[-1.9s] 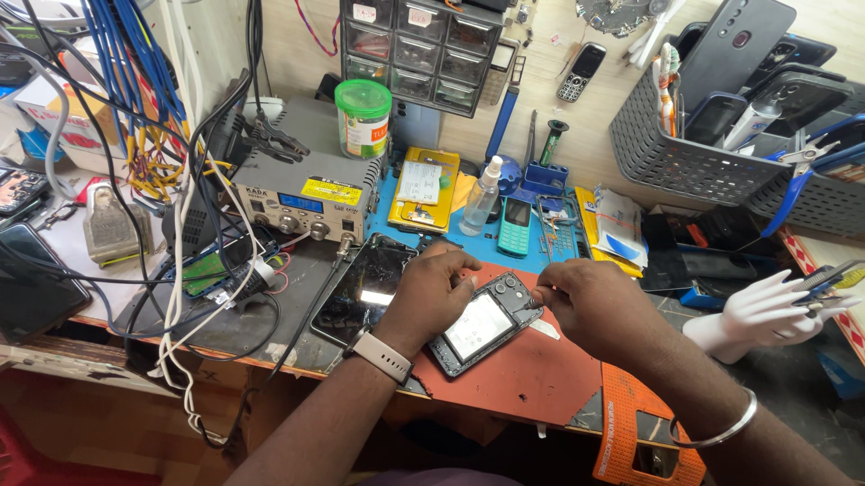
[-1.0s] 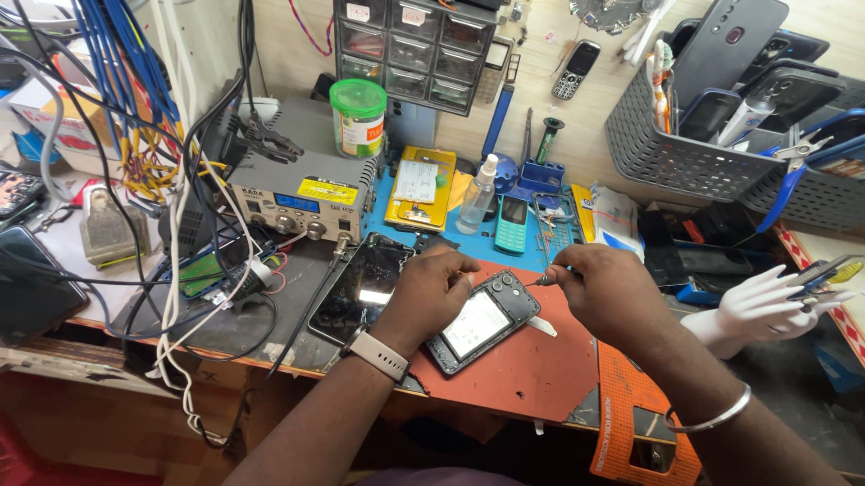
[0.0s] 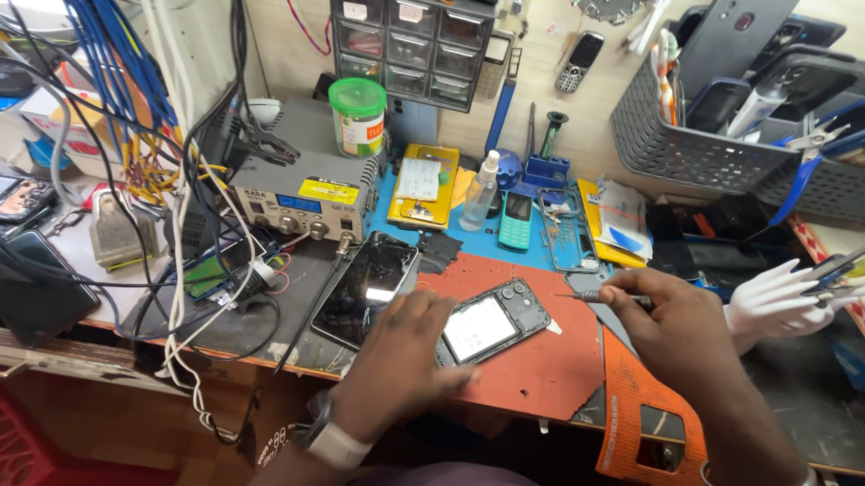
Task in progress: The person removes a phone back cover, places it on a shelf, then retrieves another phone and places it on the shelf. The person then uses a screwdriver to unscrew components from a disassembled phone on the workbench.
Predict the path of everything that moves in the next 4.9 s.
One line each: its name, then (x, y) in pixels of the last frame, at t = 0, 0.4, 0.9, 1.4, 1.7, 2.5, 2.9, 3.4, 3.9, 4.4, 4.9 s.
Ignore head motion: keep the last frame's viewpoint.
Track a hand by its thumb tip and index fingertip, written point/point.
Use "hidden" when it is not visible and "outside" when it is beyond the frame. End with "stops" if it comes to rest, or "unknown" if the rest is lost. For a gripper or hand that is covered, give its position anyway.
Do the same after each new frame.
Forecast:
small precision screwdriver: (601, 297) (539, 328) (526, 322) hidden hidden (512, 323) (522, 318) (525, 323) (523, 323) (517, 305) (512, 307)
disassembled phone with white battery: (487, 324) (507, 312) (503, 311) (494, 313) (491, 319) (497, 311) (500, 311) (501, 309) (501, 310) (501, 316) (495, 315)
left hand: (471, 363)/(454, 302) (491, 372)/(458, 286) (488, 366)/(458, 287) (488, 366)/(458, 290) (488, 365)/(459, 292) (482, 361)/(472, 326) (479, 351)/(470, 327) (481, 352)/(471, 330) (481, 353)/(471, 331) (476, 321)/(469, 316) (450, 307)/(455, 295)
right hand: (599, 292)/(609, 286) (536, 326)/(538, 314) (516, 322)/(521, 312) (493, 329)/(511, 324) (499, 346)/(489, 326) (511, 334)/(501, 322) (506, 328)/(509, 311) (512, 336)/(513, 319) (511, 334)/(511, 319) (513, 314)/(508, 294) (501, 317)/(501, 300)

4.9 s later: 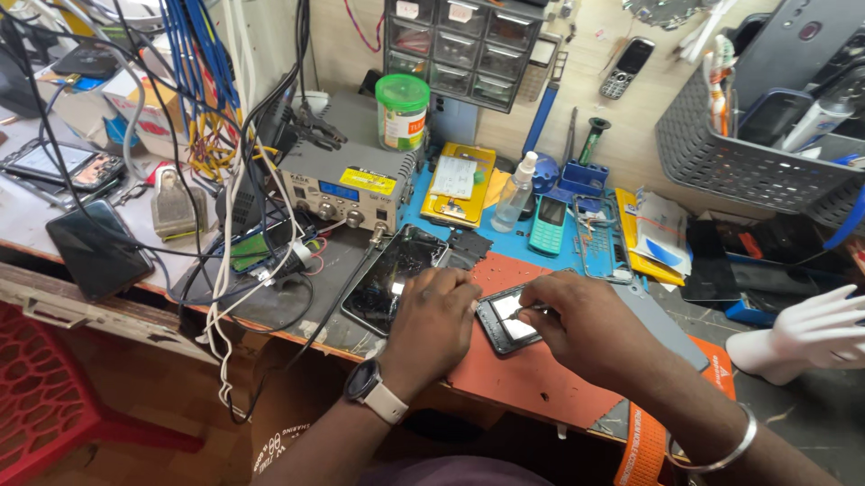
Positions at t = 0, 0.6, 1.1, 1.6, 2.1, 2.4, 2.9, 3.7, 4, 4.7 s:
small precision screwdriver: (535, 311) (523, 310) (504, 299) (514, 304) (513, 303) (518, 311) (519, 312) (595, 329) (606, 357) (581, 363)
disassembled phone with white battery: (518, 317) (510, 317) (507, 319) (507, 318) (508, 320) (510, 315) (510, 316) (538, 308) stops
left hand: (473, 305)/(478, 294) (476, 309)/(477, 299) (476, 308)/(476, 299) (474, 311)/(474, 300) (483, 323)/(481, 301) (484, 325)/(480, 306) (483, 325)/(481, 309) (494, 328)/(494, 327) (494, 326)/(498, 312) (490, 332)/(492, 317)
right hand: (524, 319)/(525, 303) (529, 321)/(515, 313) (518, 326)/(514, 302) (519, 319)/(512, 303) (515, 311)/(503, 302) (518, 314)/(514, 306) (521, 318)/(514, 308) (592, 332)/(590, 320) (597, 354)/(591, 346) (580, 367)/(578, 359)

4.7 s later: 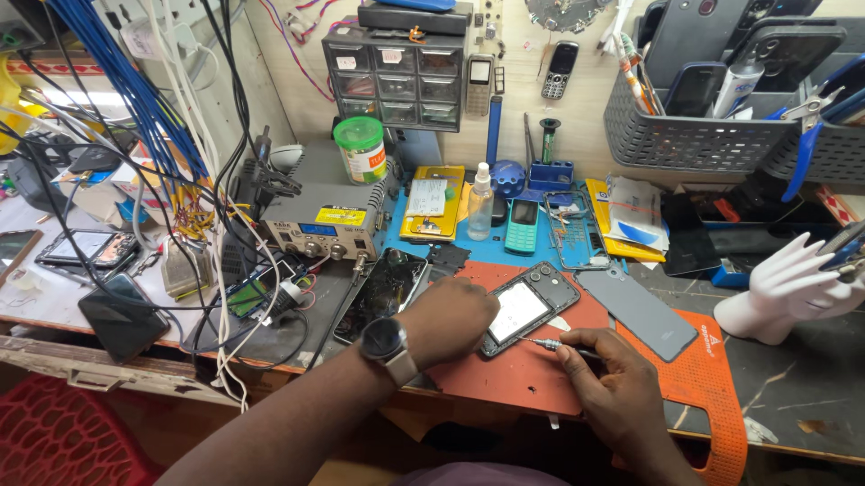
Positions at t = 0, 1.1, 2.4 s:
small precision screwdriver: (565, 348) (509, 309) hidden
disassembled phone with white battery: (523, 306) (496, 314) (492, 297)
left hand: (477, 333)/(477, 319) (489, 358)/(449, 289) (487, 329)/(463, 300)
right hand: (563, 352)/(563, 345) (500, 311)/(508, 305) (494, 287)/(476, 264)

